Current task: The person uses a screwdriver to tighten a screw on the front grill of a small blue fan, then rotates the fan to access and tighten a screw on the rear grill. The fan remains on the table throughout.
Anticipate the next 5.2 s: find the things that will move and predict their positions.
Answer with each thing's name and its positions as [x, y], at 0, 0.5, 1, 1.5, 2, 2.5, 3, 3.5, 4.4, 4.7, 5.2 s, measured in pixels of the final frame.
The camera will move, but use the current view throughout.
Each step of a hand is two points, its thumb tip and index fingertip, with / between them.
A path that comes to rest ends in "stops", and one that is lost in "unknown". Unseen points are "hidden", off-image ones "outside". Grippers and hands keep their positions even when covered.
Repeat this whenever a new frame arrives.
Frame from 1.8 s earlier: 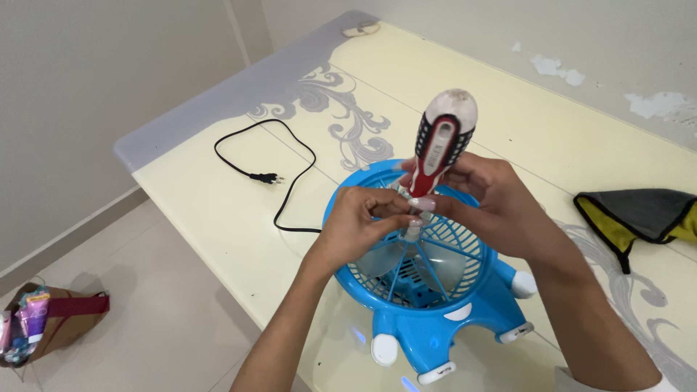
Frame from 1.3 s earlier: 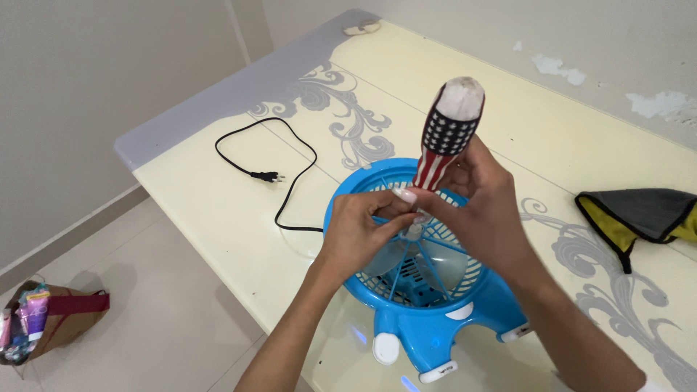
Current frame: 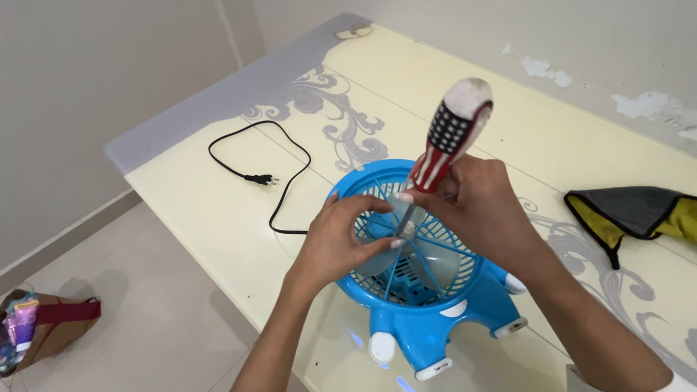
small blue fan with black cord: [414, 256] [414, 257] [410, 255] [414, 255] [409, 255] [406, 253] [408, 253] [408, 252] [405, 249] [398, 184] [406, 174]
stars-and-stripes screwdriver: hidden hidden hidden hidden hidden hidden [484, 189] [463, 185] [490, 230] stops
left hand: [397, 247]/[384, 213] [407, 225]/[400, 217] [415, 228]/[399, 213] [416, 224]/[403, 225] [368, 224]/[377, 208] [397, 269]/[385, 229] [389, 266]/[385, 229] [389, 267]/[383, 230] [329, 204]/[321, 180] [318, 176]/[302, 137] [351, 186]/[340, 163]
right hand: [413, 201]/[424, 184] [413, 209]/[412, 176] [410, 187]/[423, 170] [419, 195]/[409, 172] [401, 188]/[417, 179] [438, 166]/[444, 142] [477, 193]/[482, 188] [470, 206]/[475, 202] [443, 190]/[450, 197] [463, 149]/[475, 131] [460, 168]/[482, 144]

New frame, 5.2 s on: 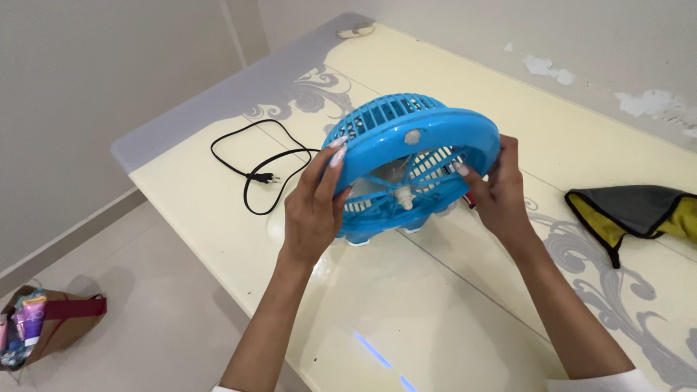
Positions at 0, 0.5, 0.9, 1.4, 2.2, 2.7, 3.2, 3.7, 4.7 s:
small blue fan with black cord: [405, 169] [401, 161] [378, 170] [390, 143] [400, 149] [400, 158] [381, 161] [389, 157] [401, 209]
left hand: [352, 180]/[341, 156] [330, 184]/[314, 161] [306, 197]/[288, 185] [315, 174]/[294, 147] [313, 151]/[305, 123] [322, 167]/[322, 141] [306, 182]/[298, 154] [307, 158]/[292, 132] [332, 185]/[341, 202]
right hand: [459, 163]/[480, 140] [445, 189]/[451, 147] [442, 192]/[451, 130] [439, 180]/[462, 128] [436, 189]/[442, 177] [434, 209]/[444, 173] [431, 206]/[455, 137] [448, 183]/[455, 162] [476, 151]/[463, 175]

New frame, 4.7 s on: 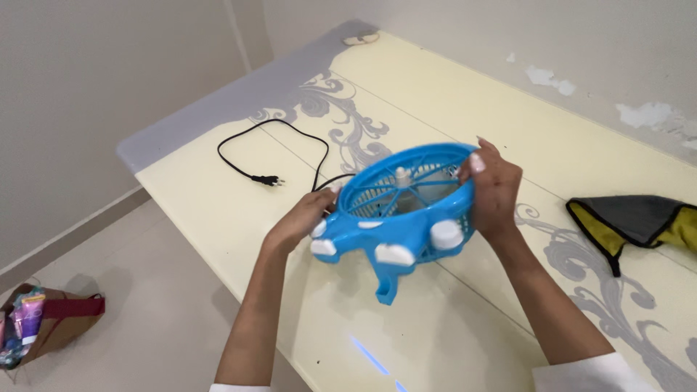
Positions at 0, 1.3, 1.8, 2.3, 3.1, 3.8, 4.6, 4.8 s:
small blue fan with black cord: [403, 212] [401, 192] [401, 187] [395, 166] [405, 180] [404, 167] [416, 180] [409, 176]
left hand: [336, 187]/[344, 204] [327, 161]/[331, 169] [329, 157]/[341, 188] [319, 163]/[324, 143] [326, 176]/[341, 178] [347, 164]/[339, 130] [336, 174]/[340, 161] [329, 170]/[351, 168]
right hand: [478, 156]/[464, 179] [447, 175]/[433, 181] [451, 183]/[436, 186] [462, 155]/[443, 143] [465, 178]/[448, 184] [452, 181]/[437, 178] [491, 158]/[467, 154] [485, 145]/[467, 142]

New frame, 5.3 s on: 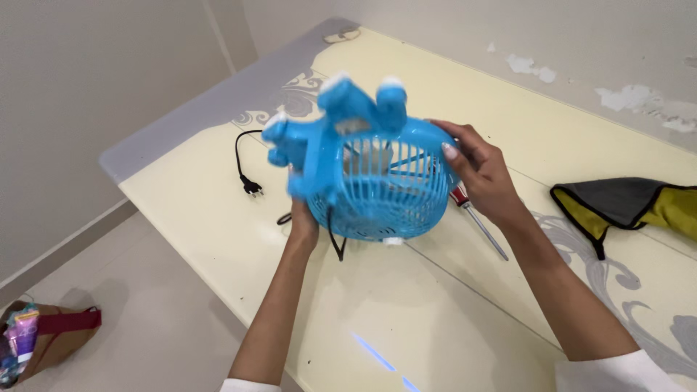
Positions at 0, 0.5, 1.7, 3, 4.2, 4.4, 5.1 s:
small blue fan with black cord: [374, 170] [380, 194] [378, 168] [380, 164] [372, 212] [370, 209] [371, 203]
left hand: [291, 178]/[301, 159] [333, 193]/[322, 163] [300, 173]/[284, 149] [311, 176]/[288, 144] [313, 179]/[299, 165] [334, 175]/[310, 149] [366, 194]/[357, 173]
right hand: [446, 149]/[431, 129] [450, 155]/[432, 158] [437, 170]/[461, 113] [437, 167]/[464, 128] [426, 200]/[434, 185] [422, 197]/[432, 186] [426, 178]/[432, 177]

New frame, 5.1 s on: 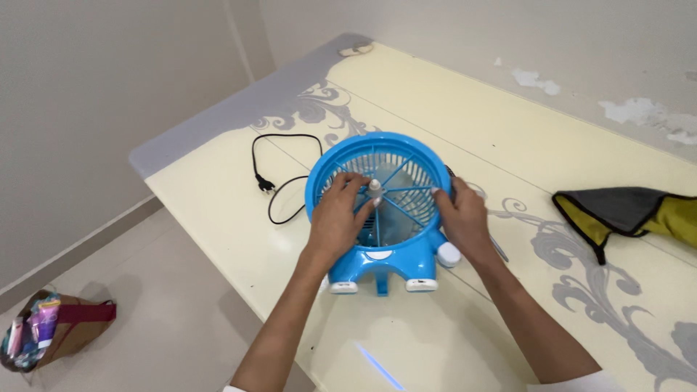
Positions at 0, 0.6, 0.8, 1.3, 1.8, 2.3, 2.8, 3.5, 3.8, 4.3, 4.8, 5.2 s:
small blue fan with black cord: [380, 209] [393, 185] [391, 190] [386, 176] [377, 168] [375, 157] [381, 153] [403, 145] [411, 147] [405, 152] [408, 152] [401, 169]
tiny metal screw: hidden hidden hidden hidden hidden hidden hidden hidden hidden hidden [316, 180] [368, 169]
left hand: [376, 201]/[368, 180] [388, 185]/[382, 169] [386, 187]/[380, 172] [386, 180]/[373, 159] [374, 179]/[361, 156] [373, 190]/[346, 163] [351, 188]/[326, 157] [346, 222]/[350, 208] [347, 219]/[355, 206] [355, 216]/[353, 212] [308, 178]/[308, 176] [363, 176]/[362, 163]
right hand: [434, 187]/[441, 187] [441, 170]/[455, 134] [436, 172]/[449, 134] [423, 219]/[449, 191] [416, 209]/[435, 172] [418, 214]/[455, 158] [416, 213]/[459, 166] [430, 183]/[450, 175] [437, 183]/[455, 177] [436, 186]/[452, 178] [445, 191]/[455, 174] [447, 199]/[452, 179]

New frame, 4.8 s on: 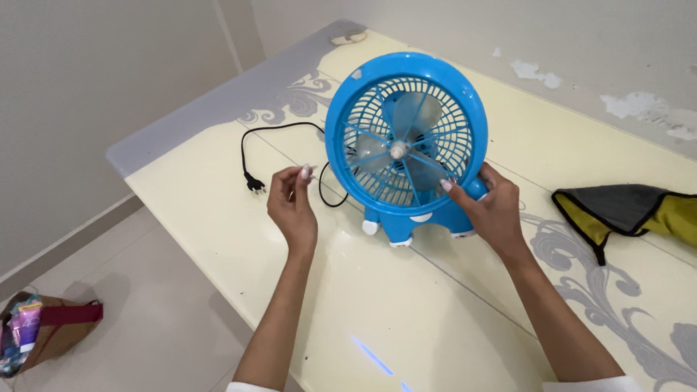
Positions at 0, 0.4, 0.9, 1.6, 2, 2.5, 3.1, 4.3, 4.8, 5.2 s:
small blue fan with black cord: [407, 145] [400, 163] [393, 177] [389, 155] [384, 202] [378, 213] [377, 217] [387, 215] [394, 218] [403, 211]
tiny metal screw: [311, 174] [367, 163] [366, 162] [278, 138] [323, 160] [345, 167] [382, 196] hidden hidden hidden
left hand: [303, 172]/[303, 170] [361, 170]/[361, 156] [359, 172]/[355, 156] [275, 142]/[267, 133] [321, 163]/[316, 154] [340, 172]/[334, 161] [378, 202]/[376, 183] [331, 175]/[318, 155] [340, 161]/[326, 144] [352, 208]/[339, 190]
right hand: [446, 185]/[456, 168] [448, 194]/[453, 173] [442, 206]/[446, 188] [433, 211]/[467, 165] [443, 227]/[438, 204] [433, 249]/[439, 205] [444, 181]/[444, 180] [432, 200]/[441, 165] [422, 249]/[459, 204] [463, 202]/[458, 177]

